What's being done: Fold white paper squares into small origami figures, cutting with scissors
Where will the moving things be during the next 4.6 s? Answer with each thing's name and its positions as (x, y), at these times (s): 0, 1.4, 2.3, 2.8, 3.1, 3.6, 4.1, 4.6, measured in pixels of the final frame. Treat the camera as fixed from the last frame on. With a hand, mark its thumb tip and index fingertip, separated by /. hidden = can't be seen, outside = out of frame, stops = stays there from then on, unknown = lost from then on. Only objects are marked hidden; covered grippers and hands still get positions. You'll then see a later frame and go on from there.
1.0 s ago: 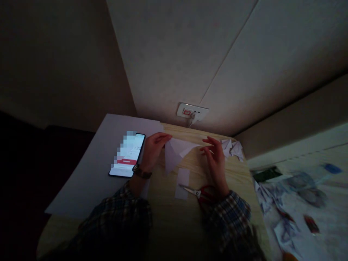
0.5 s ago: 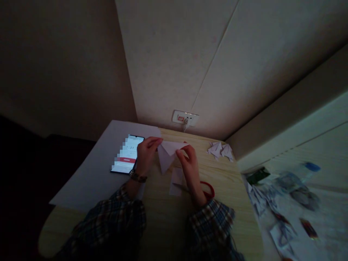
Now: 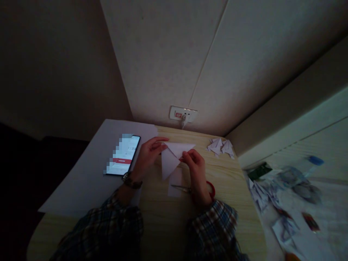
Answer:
white folded paper triangle: (173, 154) (176, 156) (176, 153) (175, 151) (176, 151) (178, 155) (178, 156) (179, 158)
left hand: (168, 145)/(168, 141) (170, 146)/(172, 147) (169, 146)/(168, 149) (168, 145)/(168, 147) (168, 145)/(169, 148) (172, 147)/(170, 150) (172, 149)/(172, 151) (173, 152)/(172, 155)
right hand: (183, 152)/(184, 157) (186, 152)/(186, 154) (186, 152)/(192, 148) (181, 154)/(183, 155) (182, 154)/(183, 155) (185, 153)/(185, 153) (187, 152)/(188, 156) (185, 153)/(186, 156)

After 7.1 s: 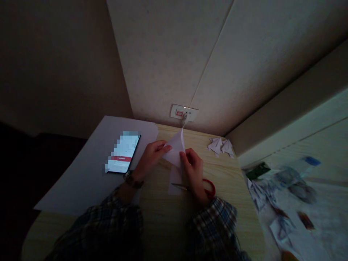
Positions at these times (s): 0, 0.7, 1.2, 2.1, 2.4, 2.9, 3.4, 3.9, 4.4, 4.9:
white folded paper triangle: (176, 149) (174, 149) (173, 149) (173, 148) (174, 149) (175, 151) (180, 152) stops
left hand: (173, 147)/(169, 151) (170, 143)/(169, 151) (168, 143)/(167, 152) (175, 148)/(172, 150) (177, 150)/(172, 153) (178, 153)/(174, 154) (179, 154)/(176, 151) (176, 150)/(172, 147) stops
right hand: (181, 152)/(181, 158) (180, 154)/(180, 161) (178, 154)/(179, 162) (177, 155)/(178, 163) (181, 153)/(179, 162) (181, 152)/(181, 161) (186, 152)/(185, 161) stops

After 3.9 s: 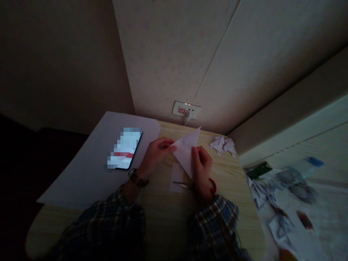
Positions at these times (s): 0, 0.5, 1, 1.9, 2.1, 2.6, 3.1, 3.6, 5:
white folded paper triangle: (185, 149) (185, 150) (183, 150) (183, 150) (182, 150) (182, 149) (182, 150) (183, 151) (179, 154)
right hand: (194, 148)/(192, 158) (193, 148)/(192, 158) (191, 149)/(189, 158) (191, 148)/(189, 158) (191, 148)/(189, 158) (190, 149)/(189, 159) (190, 149)/(190, 159) (190, 149)/(190, 160) (185, 151)/(186, 162)

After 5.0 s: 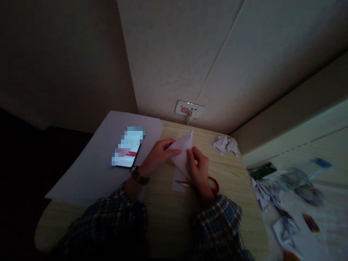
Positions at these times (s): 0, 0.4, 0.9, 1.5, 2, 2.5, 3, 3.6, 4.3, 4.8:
white folded paper triangle: (182, 153) (181, 155) (179, 156) (176, 157) (173, 157) (172, 157) (172, 158) (170, 159) (169, 160) (168, 161)
left hand: (184, 151)/(181, 149) (184, 151)/(181, 147) (184, 151)/(180, 150) (181, 145)/(176, 150) (179, 145)/(174, 147) (176, 143)/(176, 139) (179, 146)/(174, 147) (179, 144)/(174, 143) (176, 140)/(172, 138) (174, 139)/(170, 137)
right hand: (188, 150)/(189, 161) (184, 151)/(183, 159) (182, 152)/(181, 161) (180, 153)/(178, 163) (178, 154)/(179, 164) (178, 155)/(180, 165) (177, 155)/(181, 166) (175, 157)/(180, 167) (174, 158)/(181, 168) (173, 159)/(180, 168)

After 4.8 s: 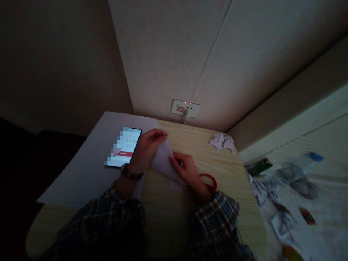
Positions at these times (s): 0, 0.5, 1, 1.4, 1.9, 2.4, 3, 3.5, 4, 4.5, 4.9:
white folded paper triangle: (164, 159) (165, 157) (174, 153) (172, 153) (179, 150) (179, 149) (182, 148) stops
left hand: (169, 137)/(166, 135) (169, 136)/(168, 136) (177, 143)/(171, 145) (174, 140)/(171, 142) (175, 141)/(171, 144) (173, 141)/(171, 143) (174, 141)/(172, 142) (176, 143)/(174, 142) (175, 144)/(175, 143) (175, 142)/(171, 145) (176, 141)/(167, 148)
right hand: (169, 157)/(177, 167) (171, 156)/(178, 166) (179, 150)/(181, 161) (177, 151)/(181, 162) (184, 149)/(185, 160) (185, 149)/(184, 158) (188, 147)/(185, 154) (188, 147)/(186, 155) (189, 147)/(187, 155) (187, 147)/(184, 153) (187, 147)/(184, 154)

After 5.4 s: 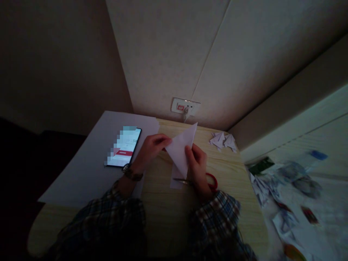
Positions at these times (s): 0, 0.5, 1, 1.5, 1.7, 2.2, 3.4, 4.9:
white folded paper triangle: (180, 149) (180, 149) (177, 151) (176, 150) (176, 151) (172, 154) (164, 161) (179, 148)
right hand: (186, 147)/(183, 154) (185, 147)/(182, 155) (181, 149)/(179, 158) (182, 148)/(178, 154) (180, 149)/(176, 155) (176, 151)/(174, 159) (169, 156)/(175, 168) (182, 147)/(178, 153)

